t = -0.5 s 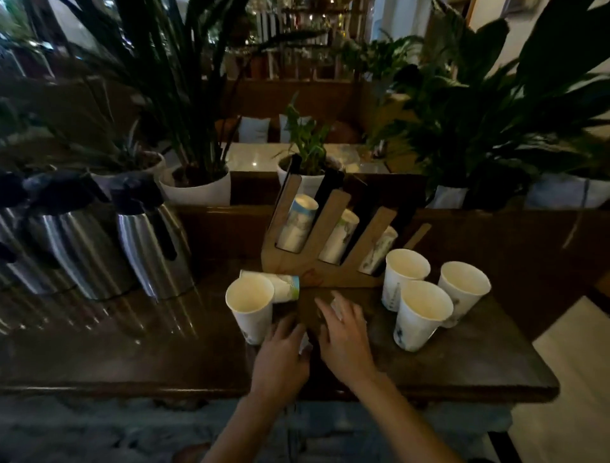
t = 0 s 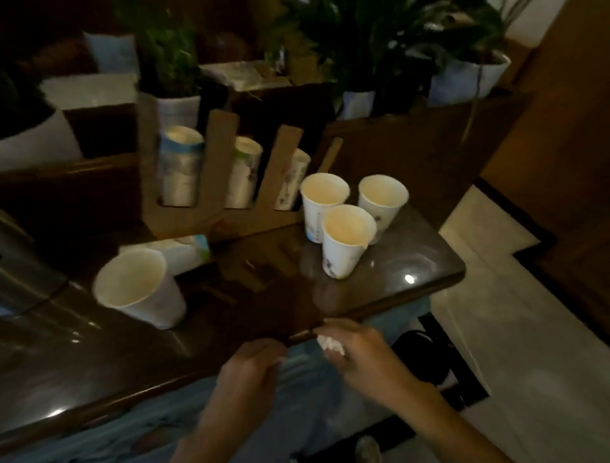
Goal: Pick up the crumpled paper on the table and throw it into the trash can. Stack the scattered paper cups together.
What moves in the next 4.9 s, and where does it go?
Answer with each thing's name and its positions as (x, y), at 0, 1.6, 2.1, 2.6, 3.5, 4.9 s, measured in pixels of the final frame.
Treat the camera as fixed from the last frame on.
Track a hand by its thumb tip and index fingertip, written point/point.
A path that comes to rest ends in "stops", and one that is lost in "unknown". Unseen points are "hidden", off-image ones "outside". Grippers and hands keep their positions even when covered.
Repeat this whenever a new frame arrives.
crumpled white paper: (331, 344) (409, 372) (409, 372) hidden hidden hidden
white paper cup: (143, 289) (143, 289) (143, 289) (143, 289) (147, 289) (220, 274)
paper cup with blue base: (174, 254) (174, 254) (174, 254) (174, 254) (142, 249) (219, 254)
left hand: (272, 370)/(286, 364) (408, 370)/(413, 374) (413, 422)/(401, 423) (327, 421)/(321, 414) (182, 296)/(117, 281) (249, 277)/(198, 247)
right hand: (327, 347)/(313, 331) (430, 387)/(430, 389) unknown

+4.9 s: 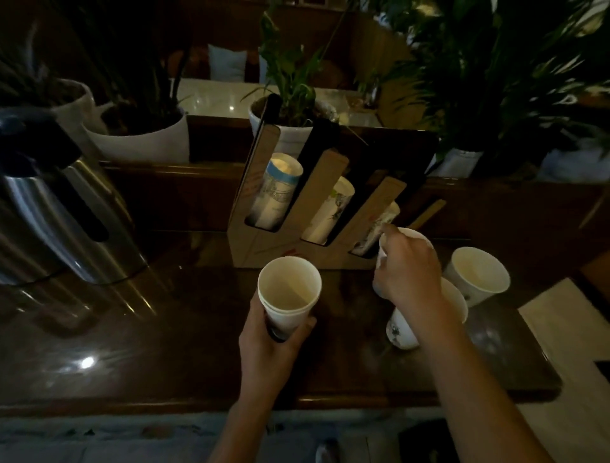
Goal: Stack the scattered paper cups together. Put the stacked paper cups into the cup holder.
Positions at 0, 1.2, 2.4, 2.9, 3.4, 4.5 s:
white paper cup: (287, 313) (303, 314) (316, 309) (308, 308) (311, 311) (377, 174)
white paper cup: (397, 253) (308, 283) hidden hidden hidden hidden
white paper cup: (419, 320) (409, 318) (324, 274) hidden hidden hidden
white paper cup: (474, 277) (474, 277) (454, 266) (327, 258) (320, 272) hidden
left hand: (314, 325)/(273, 278) (330, 321)/(293, 276) (347, 315)/(310, 270) (348, 310)/(314, 270) (342, 314)/(314, 271) (319, 242)/(259, 174)
right hand: (382, 262)/(384, 230) (401, 305)/(400, 263) (442, 267)/(444, 271) (309, 278)/(331, 280) (300, 282)/(310, 235) (397, 157)/(413, 138)

